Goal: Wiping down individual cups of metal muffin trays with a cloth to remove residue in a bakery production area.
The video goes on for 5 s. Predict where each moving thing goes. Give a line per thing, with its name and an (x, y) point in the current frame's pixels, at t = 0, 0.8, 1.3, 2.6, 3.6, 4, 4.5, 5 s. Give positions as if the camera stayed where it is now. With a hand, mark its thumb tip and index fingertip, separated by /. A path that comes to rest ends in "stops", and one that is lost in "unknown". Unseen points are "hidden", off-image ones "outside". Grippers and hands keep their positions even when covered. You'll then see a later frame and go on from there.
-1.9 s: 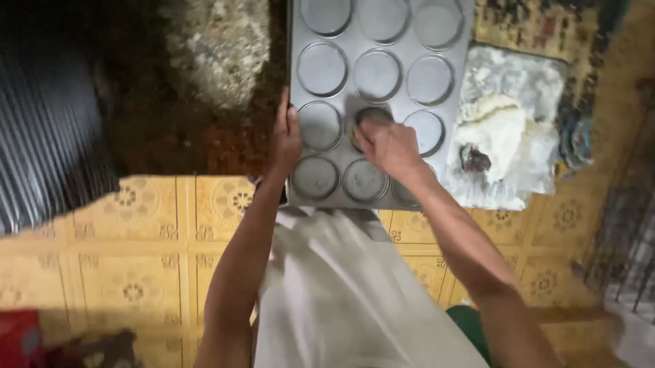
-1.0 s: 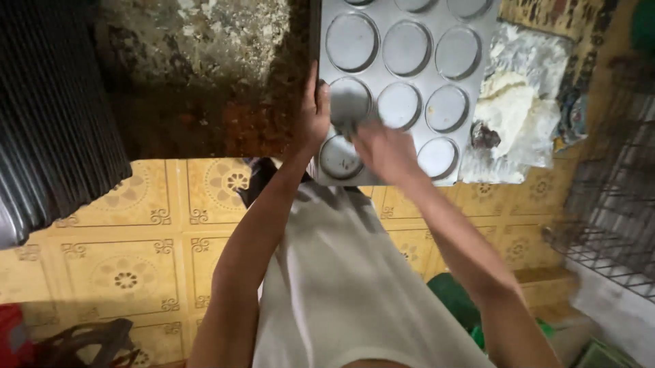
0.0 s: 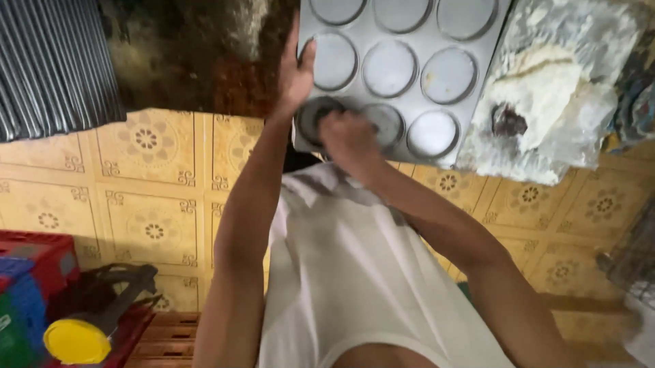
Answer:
dark wiping cloth: (323, 114) (375, 116) (374, 114) (417, 122) (438, 111) (468, 65) (497, 60) (427, 70)
metal muffin tray: (395, 39) (382, 27) (393, 33) (390, 40) (393, 31) (392, 33) outside outside
left hand: (310, 43)/(297, 15) (293, 32)/(280, 3) (309, 38)/(294, 9) (316, 40)/(299, 11) (311, 34)/(299, 15) (324, 32)/(296, 30) outside (321, 96)/(324, 47)
right hand: (334, 132)/(332, 131) (391, 124)/(390, 134) (376, 133)/(375, 136) (411, 127)/(420, 133) (433, 121)/(438, 122) (463, 82)/(469, 87) (500, 73)/(496, 85) (432, 85)/(433, 75)

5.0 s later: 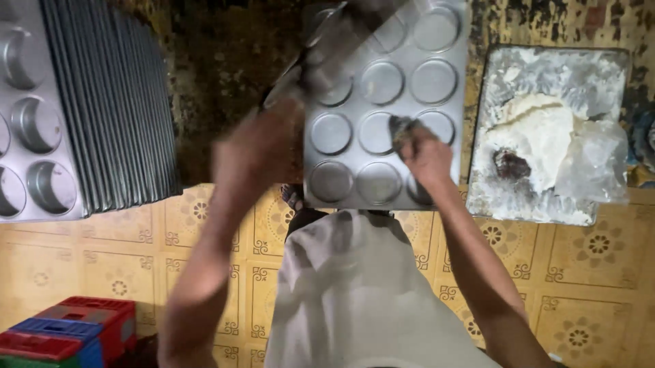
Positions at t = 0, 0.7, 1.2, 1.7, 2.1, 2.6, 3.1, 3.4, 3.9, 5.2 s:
dark wiping cloth: (403, 131) (392, 129) (394, 141) (410, 111) (416, 39) (425, 7) (370, 20) (302, 62) (370, 117) (463, 86)
metal muffin tray: (333, 51) outside outside (48, 182) stops
left hand: (299, 160)/(296, 127) outside outside (273, 124)/(261, 91) (315, 115)/(303, 99) (295, 111)/(289, 94) (293, 111)/(290, 95) (316, 129)/(312, 111) (316, 114)/(311, 113) (313, 123)/(304, 104)
right hand: (409, 141)/(410, 134) (394, 135)/(400, 145) (401, 133)/(408, 143) (417, 117)/(419, 124) (406, 57)/(418, 32) outside (375, 37)/(366, 28) (305, 75)/(305, 76) (366, 126)/(367, 130) (457, 92)/(469, 90)

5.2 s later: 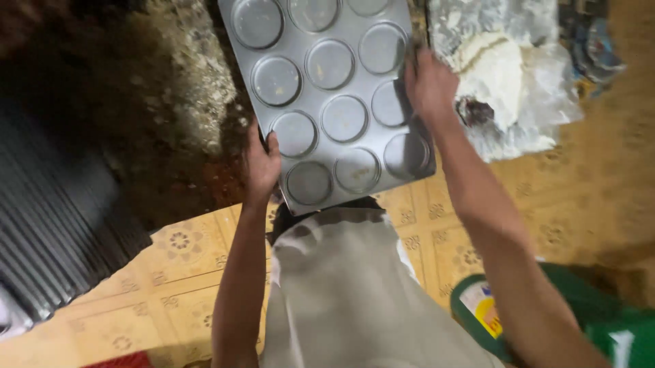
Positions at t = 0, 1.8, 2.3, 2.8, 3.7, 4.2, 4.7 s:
dark wiping cloth: (413, 53) (447, 74) outside outside (301, 4) (298, 6) (300, 12)
metal muffin tray: (337, 92) (314, 88) (336, 94) stops
left hand: (271, 135)/(254, 117) (241, 152)/(223, 140) (269, 131)/(254, 113) (260, 132)/(245, 114) (253, 134)/(241, 118) (243, 135)/(226, 117) (253, 139)/(242, 120)
right hand: (409, 62)/(421, 55) (453, 66)/(447, 63) outside outside (316, 11)/(318, 20) (301, 12)/(314, 17) (295, 25)/(309, 30)

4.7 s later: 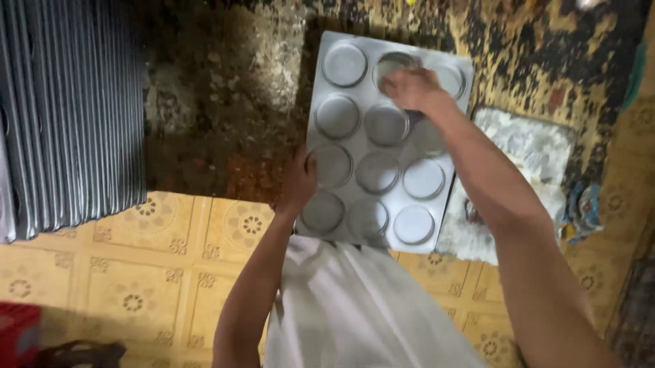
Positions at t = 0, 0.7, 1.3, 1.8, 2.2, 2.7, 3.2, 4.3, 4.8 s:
dark wiping cloth: (391, 72) (327, 56) (341, 86) (332, 85) (382, 105) (405, 98) (431, 130) (441, 170) (435, 178)
metal muffin tray: (383, 148) (358, 143) (375, 143) (357, 134) (375, 135) (390, 143) (383, 150) (390, 148) (383, 154)
left hand: (313, 155)/(309, 135) (295, 147)/(290, 128) (306, 140)/(299, 120) (293, 141)/(288, 121) (302, 144)/(299, 128) (321, 152)/(311, 132) (320, 147)/(313, 132) (327, 153)/(316, 136) (321, 156)/(312, 139)
right hand: (383, 80)/(390, 88) (336, 62)/(338, 63) (337, 107)/(340, 110) (334, 118)/(341, 120) (374, 117)/(383, 122) (398, 125)/(399, 130) (427, 134)/(429, 138) (435, 182)/(437, 184) (428, 183)/(435, 190)

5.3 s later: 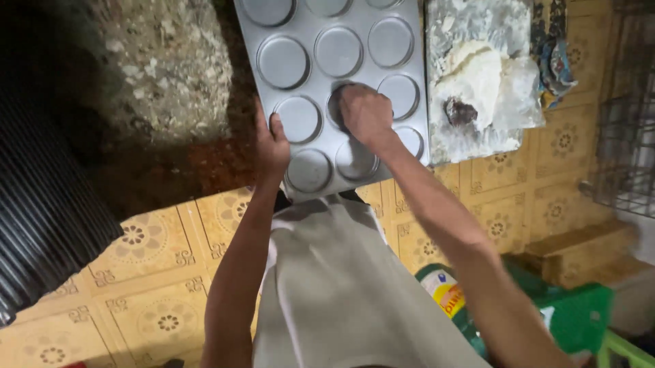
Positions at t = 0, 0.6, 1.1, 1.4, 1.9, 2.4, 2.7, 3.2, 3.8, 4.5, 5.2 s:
dark wiping cloth: (343, 100) (350, 103) (285, 103) (280, 121) (312, 170) (314, 177) (354, 157) (360, 161) (347, 161) (414, 152) (438, 111)
metal muffin tray: (343, 80) (359, 88) (334, 91) (314, 100) (322, 90) (350, 91) (355, 94) (327, 94) (344, 84) (405, 86) outside
left hand: (280, 119)/(263, 103) (276, 121)/(268, 105) (266, 121)/(259, 102) (257, 122)/(250, 101) (277, 118)/(258, 100) (277, 119)/(259, 99) (278, 119)/(261, 101) (270, 121)/(253, 101) (273, 115)/(256, 96) (285, 114)/(270, 104) (332, 128)/(305, 99)
right hand: (347, 112)/(351, 113) (340, 116)/(344, 116) (294, 121)/(298, 124) (283, 130)/(283, 123) (314, 182)/(313, 183) (323, 192)/(324, 193) (364, 166)/(363, 168) (362, 151)/(363, 181) (357, 172)/(357, 175) (406, 155)/(409, 155) (448, 121)/(443, 128)

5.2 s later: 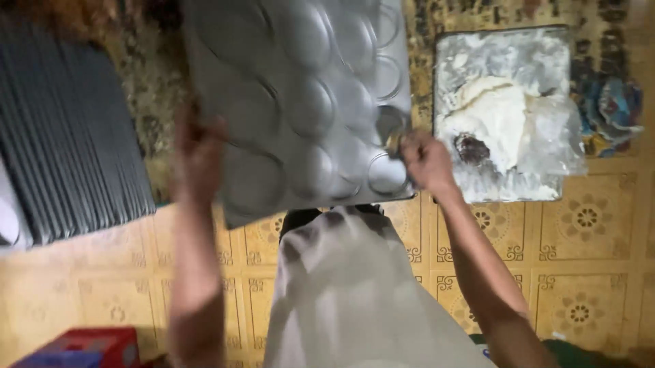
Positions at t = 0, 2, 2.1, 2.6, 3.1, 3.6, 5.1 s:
dark wiping cloth: (392, 131) (336, 136) (332, 133) (404, 28) (273, 33) (230, 60) (357, 176)
metal muffin tray: (302, 82) hidden outside stops
metal muffin tray: (389, 102) (389, 102) (389, 102) (355, 111) (374, 120) (370, 127) (373, 107)
right hand: (399, 140)/(401, 148) (339, 133)/(348, 137) (337, 131)/(346, 132) (397, 34)/(411, 33) (295, 53)/(287, 41) (236, 64)/(239, 69) (334, 190)/(343, 192)

